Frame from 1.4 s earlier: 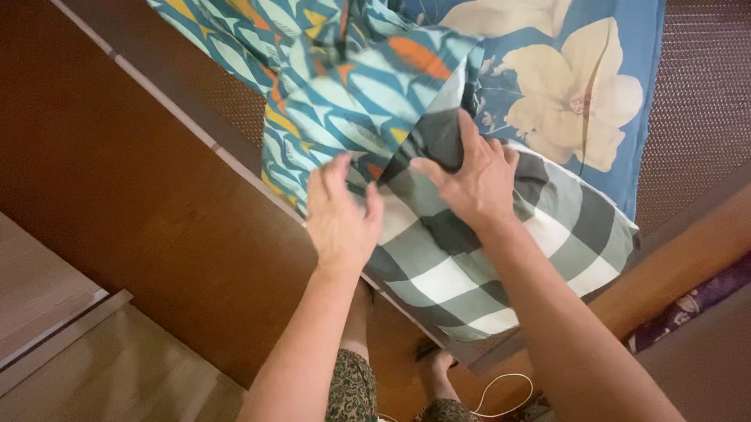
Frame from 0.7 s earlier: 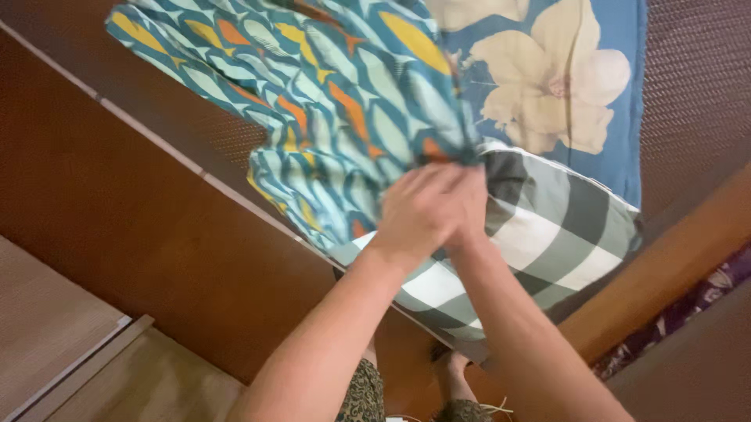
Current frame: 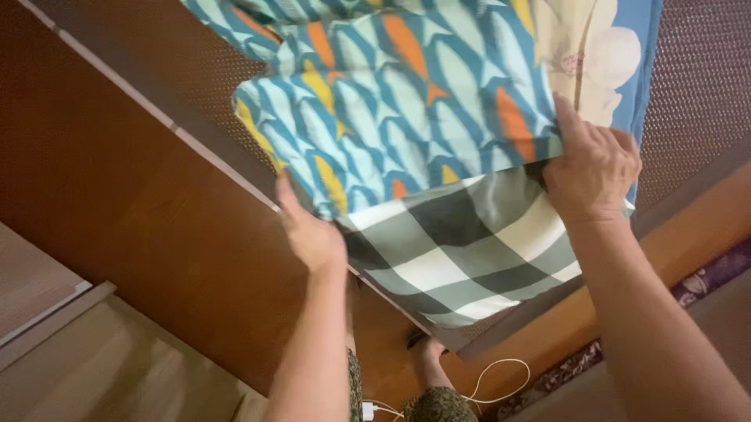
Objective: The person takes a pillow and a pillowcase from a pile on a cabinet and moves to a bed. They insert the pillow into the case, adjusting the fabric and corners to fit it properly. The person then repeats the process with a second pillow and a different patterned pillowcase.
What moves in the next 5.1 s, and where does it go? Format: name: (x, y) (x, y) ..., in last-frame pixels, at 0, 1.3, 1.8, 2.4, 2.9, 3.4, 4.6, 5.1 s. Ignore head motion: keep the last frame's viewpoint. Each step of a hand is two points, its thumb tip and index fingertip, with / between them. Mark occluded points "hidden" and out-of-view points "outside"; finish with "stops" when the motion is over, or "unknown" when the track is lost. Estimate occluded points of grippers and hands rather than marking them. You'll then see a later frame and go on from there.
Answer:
grey and white checkered pillow: (452, 229) (511, 353) (587, 245) (478, 206) (475, 208) (480, 233) (503, 282) (504, 271)
teal fish-patterned pillowcase: (393, 100) (523, 148) (712, 106) (542, 95) (540, 106) (539, 120) (544, 143) (590, 163)
left hand: (323, 204)/(278, 175) (358, 171)/(395, 159) (442, 132)/(467, 120) (405, 117)/(433, 91) (415, 149)/(422, 119) (438, 208)/(433, 211) (595, 211)/(629, 199) (498, 219)/(517, 208)
right hand: (557, 137)/(552, 101) (698, 279)/(674, 285) outside (590, 210)/(585, 214) (441, 205)/(519, 184) (528, 223)/(550, 200) (550, 255)/(578, 242) (562, 268)/(601, 278)

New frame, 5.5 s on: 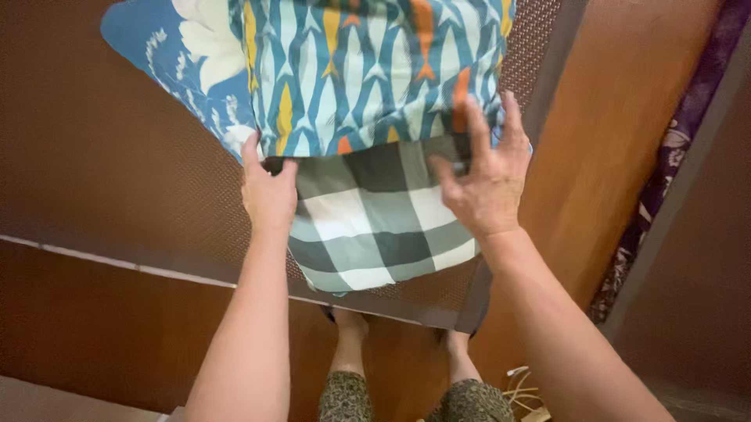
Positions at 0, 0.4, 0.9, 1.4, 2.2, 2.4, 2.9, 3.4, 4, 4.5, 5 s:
grey and white checkered pillow: (378, 199) (385, 202) (384, 240) (447, 268) hidden outside hidden hidden outside outside hidden
teal fish-patterned pillowcase: (375, 68) (382, 77) (367, 107) (372, 91) (722, 197) hidden hidden hidden hidden outside hidden
left hand: (295, 160)/(256, 134) (285, 166)/(276, 159) (268, 218)/(271, 202) (274, 211)/(292, 205) (126, 297)/(181, 266) outside outside outside outside outside outside
right hand: (435, 160)/(467, 99) (507, 126)/(502, 115) (471, 189)/(471, 171) (558, 129)/(545, 133) unknown

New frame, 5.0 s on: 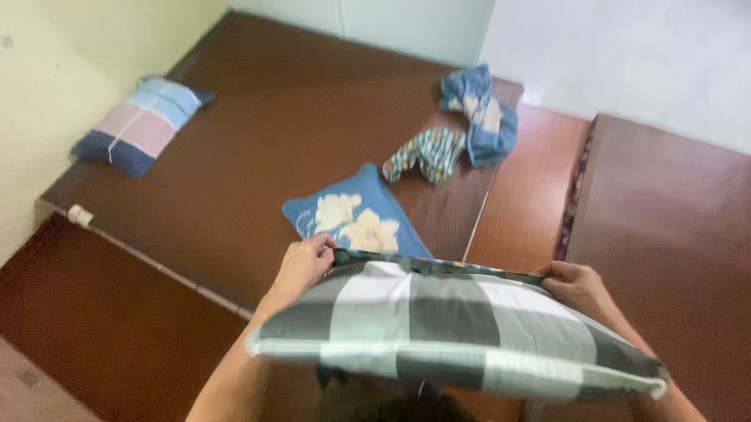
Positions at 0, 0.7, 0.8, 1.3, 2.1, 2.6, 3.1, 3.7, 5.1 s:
grey and white checkered pillow: (446, 316) (444, 327) (442, 352) (438, 357) (400, 328) (420, 363) (429, 378) (431, 373) (406, 347)
teal fish-patterned pillowcase: (434, 265) (440, 214) (436, 264) (427, 281) (434, 256) (460, 283) (430, 290) (423, 297) (417, 273)
left hand: (328, 252)/(333, 248) (330, 263)/(331, 253) (326, 286)/(327, 274) (337, 308)/(340, 305) (348, 203)/(360, 201) (363, 284)/(360, 277) (361, 305)/(372, 292) (346, 310)/(366, 293) (332, 308)/(341, 289)
right hand: (550, 285)/(542, 283) (571, 283)/(557, 273) (574, 312)/(568, 292) (530, 317)/(531, 315) (473, 327)/(479, 305) (502, 307)/(493, 287) (504, 328)/(495, 302) (499, 326)/(488, 306) (478, 316)/(467, 296)

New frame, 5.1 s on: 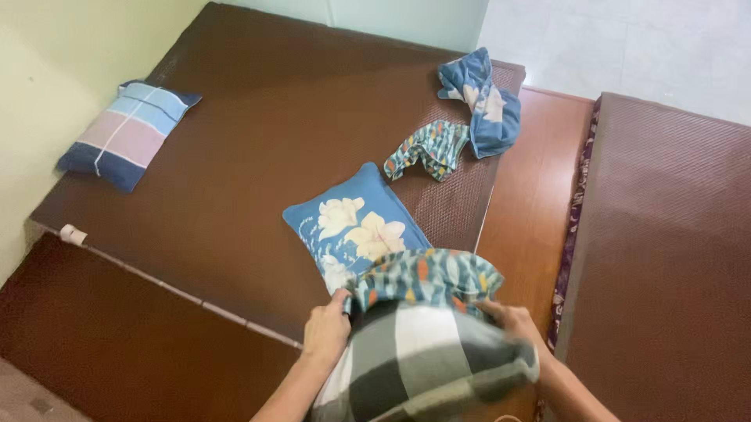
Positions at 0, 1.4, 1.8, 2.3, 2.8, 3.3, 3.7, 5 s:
grey and white checkered pillow: (417, 358) (380, 288) (409, 277) (442, 289) (408, 290) (475, 263) (544, 283) (546, 306)
teal fish-patterned pillowcase: (425, 278) (396, 231) (410, 203) (390, 206) (261, 158) (381, 151) (436, 172) (457, 190)
left hand: (335, 320)/(344, 298) (288, 241)/(295, 226) (293, 242)/(299, 222) (324, 184)/(327, 174) (363, 152)/(375, 135) (393, 216)/(378, 196) (400, 182)/(401, 182) (441, 204)/(436, 196)
right hand: (491, 321)/(479, 300) (510, 248)/(488, 223) (536, 226)/(520, 210) (540, 253)/(527, 240) (420, 244)/(437, 174) (522, 211)/(523, 149) (638, 243)/(649, 193) (639, 278)/(682, 216)

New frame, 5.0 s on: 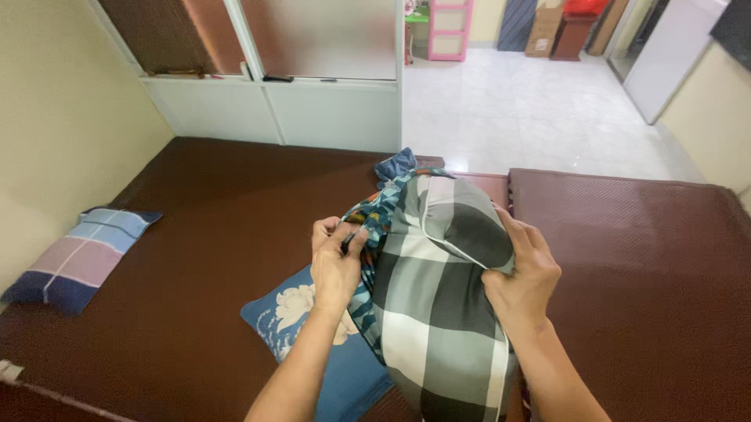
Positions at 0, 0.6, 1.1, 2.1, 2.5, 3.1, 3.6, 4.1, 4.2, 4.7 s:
grey and white checkered pillow: (444, 293) (416, 296) (353, 317) (370, 327) (382, 289) (310, 298) (237, 271) (202, 281) (195, 288) (229, 305)
teal fish-patterned pillowcase: (373, 223) (339, 213) (361, 179) (399, 198) (368, 191) (274, 392) (247, 378) (194, 368) (204, 364) (251, 333)
left hand: (363, 235)/(359, 229) (320, 231)/(313, 199) (340, 198)/(337, 167) (358, 207)/(367, 180) (310, 264)/(306, 226) (272, 242)/(281, 217) (199, 243)/(203, 214) (113, 240)/(111, 215) (125, 242)/(126, 212) (184, 283)/(185, 254)
right hand: (503, 260)/(501, 207) (487, 255)/(489, 208) (381, 258)/(382, 198) (376, 288)/(411, 238) (433, 189)/(440, 182) (327, 329)/(336, 295) (238, 298)/(233, 274) (238, 314)/(236, 276) (228, 335)/(219, 285) (323, 237)/(348, 207)

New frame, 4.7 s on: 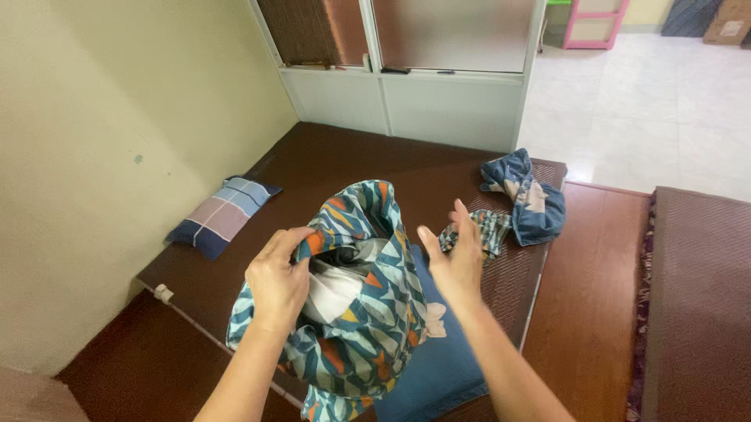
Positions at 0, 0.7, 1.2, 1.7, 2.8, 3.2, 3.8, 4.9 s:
grey and white checkered pillow: (337, 281) hidden hidden (400, 282) (411, 306) hidden hidden hidden
teal fish-patterned pillowcase: (352, 311) (368, 309) (342, 267) (366, 306) (379, 311) (386, 311) (385, 304) (367, 269)
left hand: (303, 256)/(308, 232) (311, 335)/(296, 321) (302, 265)/(311, 270) (413, 301)/(406, 298) (404, 311)/(399, 304) (413, 302)/(408, 297) (425, 289)/(410, 267) (294, 260)/(288, 262)
right hand: (424, 232)/(453, 206) (400, 243)/(403, 244) (363, 239)/(363, 246) (445, 314)/(455, 313) (416, 311)/(414, 308) (413, 321)/(410, 315) (404, 319)/(413, 310) (416, 251)/(410, 236)

